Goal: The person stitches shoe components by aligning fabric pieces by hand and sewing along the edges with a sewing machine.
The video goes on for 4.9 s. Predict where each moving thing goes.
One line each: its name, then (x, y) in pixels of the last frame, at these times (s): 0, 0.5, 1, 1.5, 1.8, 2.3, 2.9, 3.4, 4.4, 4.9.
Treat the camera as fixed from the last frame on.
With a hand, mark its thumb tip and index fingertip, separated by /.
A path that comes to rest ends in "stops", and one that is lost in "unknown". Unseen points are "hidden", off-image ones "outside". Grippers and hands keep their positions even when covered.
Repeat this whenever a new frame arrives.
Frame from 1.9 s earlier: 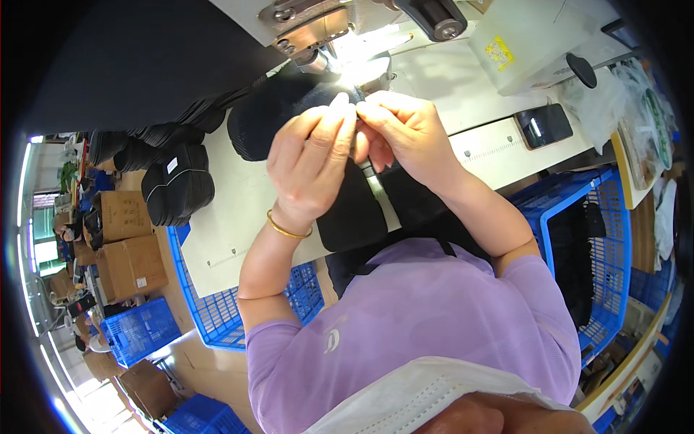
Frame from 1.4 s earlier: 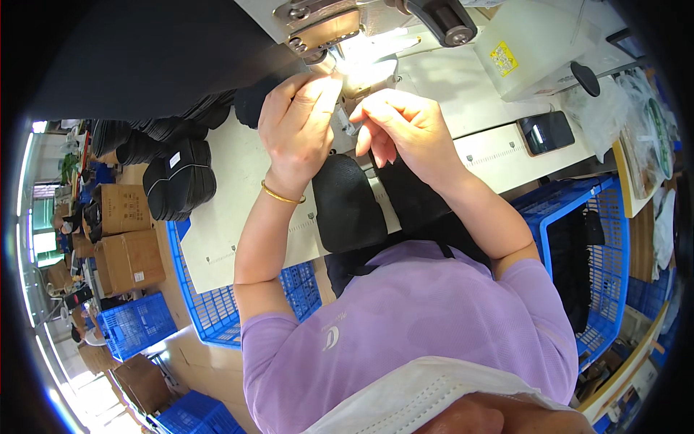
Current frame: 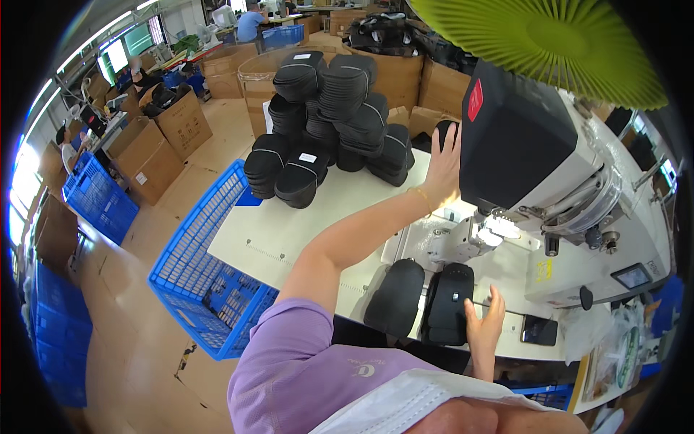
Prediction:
black fabric shoe tongue: (395, 297) (405, 294) (415, 295) (442, 271) (426, 249) (430, 259) (457, 239) (456, 232) (468, 231) (464, 229)
left hand: (467, 190)/(476, 159) (411, 298)/(399, 258) (416, 292)/(416, 254) (443, 264)/(444, 254) (422, 236)/(423, 224) (427, 250)/(427, 232) (461, 212)/(462, 201) (460, 203)/(461, 195) (450, 251)/(469, 244) (443, 253)/(465, 246)
right hand: (470, 304)/(493, 288) (435, 312)/(471, 293) (457, 314)/(477, 300) (465, 290)/(454, 285) (452, 290)/(452, 290) (450, 296)/(454, 298) (475, 262)/(464, 264) (475, 256)/(463, 263) (457, 260)/(449, 243) (455, 259)/(446, 243)

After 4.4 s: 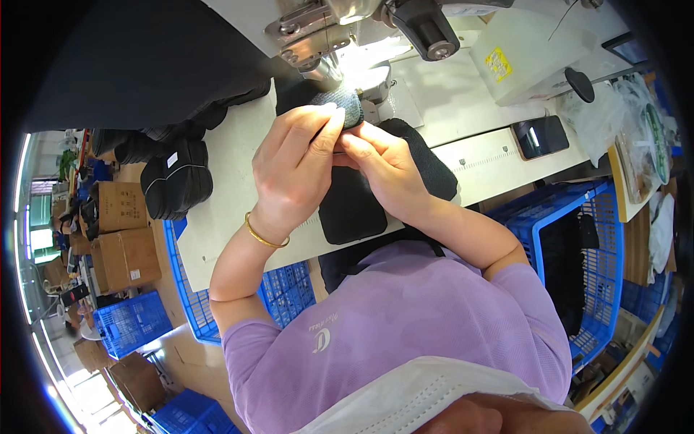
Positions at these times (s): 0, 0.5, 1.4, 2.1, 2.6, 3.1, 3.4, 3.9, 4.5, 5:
black fabric shoe tongue: (320, 103) (318, 101) (301, 81) (305, 88) (312, 115) (303, 125) (314, 128) (317, 132) (274, 107) (251, 108)
left hand: (329, 137)/(338, 115) (326, 143)/(339, 118) (322, 111)/(329, 90) (325, 116)/(332, 95) (319, 137)/(333, 108) (338, 146)/(347, 113) (342, 159)/(350, 144) (354, 161)/(360, 147) (328, 130)/(333, 110) (323, 110)/(327, 88)
right hand: (346, 140)/(321, 128) (346, 137)/(321, 128) (332, 125)/(312, 103) (347, 136)/(331, 113) (349, 138)/(327, 126) (365, 140)/(342, 129) (371, 152)/(365, 166) (372, 154)/(376, 170) (359, 109)/(346, 126) (367, 115)/(354, 130)

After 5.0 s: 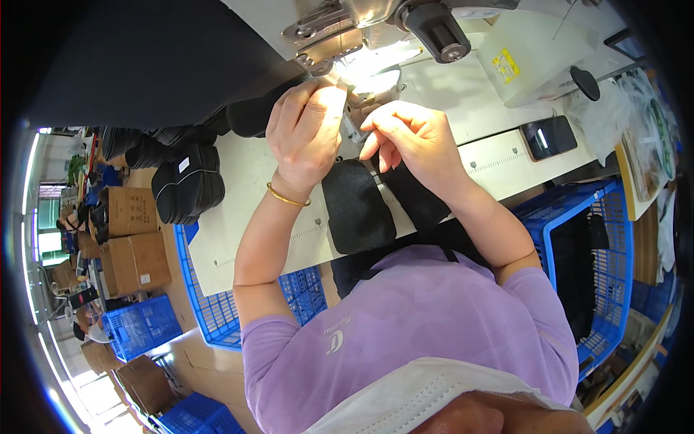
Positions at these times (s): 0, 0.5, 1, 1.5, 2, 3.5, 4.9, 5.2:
black fabric shoe tongue: (264, 112) (311, 100) (326, 125) (322, 110) (328, 113) (343, 199) hidden hidden
black fabric shoe tongue: (357, 206) (357, 206) (357, 206) (357, 206) (357, 206) hidden (345, 179) (326, 172)
left hand: (335, 114)/(338, 91) (289, 112)/(304, 85) (342, 163)/(359, 130) (353, 134)/(362, 109) (354, 136)/(359, 106) (308, 195)/(303, 162) (343, 169)/(332, 149) (306, 162)/(295, 146)
right hand: (379, 118)/(366, 133) (385, 148)/(376, 161) (365, 164)/(345, 156) (370, 135)/(352, 138) (365, 121)/(344, 119) (392, 161)/(382, 162) (392, 165)/(382, 162) (393, 186)/(391, 187)

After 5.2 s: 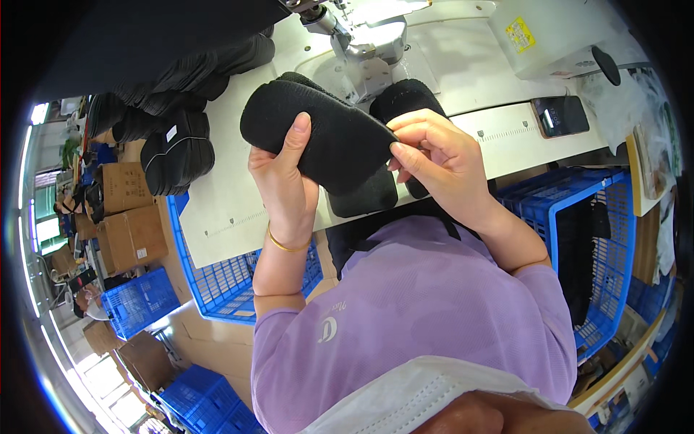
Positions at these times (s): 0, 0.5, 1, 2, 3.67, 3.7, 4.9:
black fabric shoe tongue: (320, 132) (319, 115) (323, 71) (326, 59) (299, 43) (299, 42) (318, 79)
left hand: (298, 121)/(286, 104) (307, 92)/(291, 74) (306, 33)/(293, 27) (339, 92)/(345, 69) (326, 72)/(333, 44) (318, 68)/(326, 41) (346, 118)/(358, 95)
right hand: (395, 150)/(392, 151) (390, 135)/(388, 135) (377, 72)/(368, 84) (367, 101)/(338, 83) (360, 99)/(338, 65) (360, 99)/(338, 64) (384, 110)/(373, 121)

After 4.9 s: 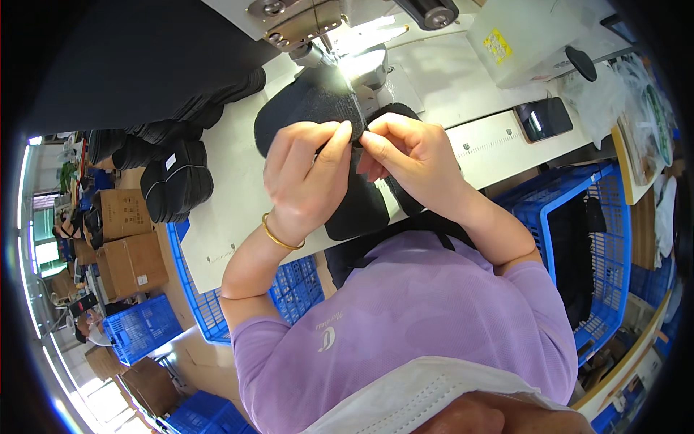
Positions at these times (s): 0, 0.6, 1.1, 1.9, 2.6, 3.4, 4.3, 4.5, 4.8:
black fabric shoe tongue: (308, 111) (315, 115) (280, 97) (252, 105) (308, 108) (293, 93) (317, 101) (314, 101) hidden
black mesh shoe panel with logo: (403, 174) (403, 174) (403, 174) (403, 174) (403, 174) (403, 174) (403, 174) (399, 157) (407, 152)
left hand: (336, 145)/(346, 124) (349, 151)/(360, 134) (327, 126)/(335, 102) (322, 100)/(328, 77) (309, 140)/(327, 104) (337, 117)/(338, 96) (261, 97)/(247, 78) (270, 71)/(270, 58) (296, 87)/(277, 74)
right hand: (371, 135)/(361, 146) (368, 140)/(379, 152) (358, 103)/(355, 123) (360, 112)/(353, 126) (338, 139)/(324, 140) (350, 114)/(339, 123) (379, 124)/(367, 110) (408, 158)/(426, 116) (416, 156)/(432, 122)

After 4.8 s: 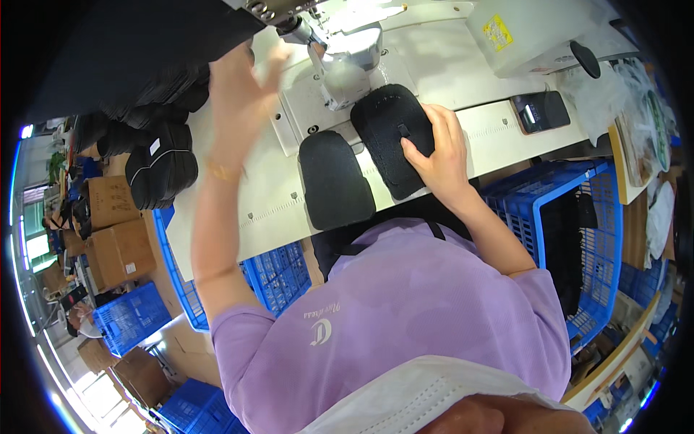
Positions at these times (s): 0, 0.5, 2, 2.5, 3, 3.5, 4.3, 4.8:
black fabric shoe tongue: (335, 180) (328, 170) (292, 92) (296, 92) (288, 76) (276, 75) (257, 60) (255, 90)
black mesh shoe panel with logo: (393, 139) (437, 97) hidden hidden hidden hidden hidden hidden
left hand: (272, 73)/(252, 60) (331, 161)/(305, 129) (269, 48)/(261, 37) (311, 94)/(272, 57) (305, 121)/(312, 87) (294, 113)/(304, 77) (294, 88)/(301, 60) (272, 118)/(294, 78)
right hand: (402, 142)/(419, 106) (453, 106)/(471, 76) (343, 86)/(336, 101) (338, 91)/(328, 89) (329, 133)/(297, 100) (309, 133)/(283, 86) (311, 123)/(283, 74) (294, 123)/(270, 111)

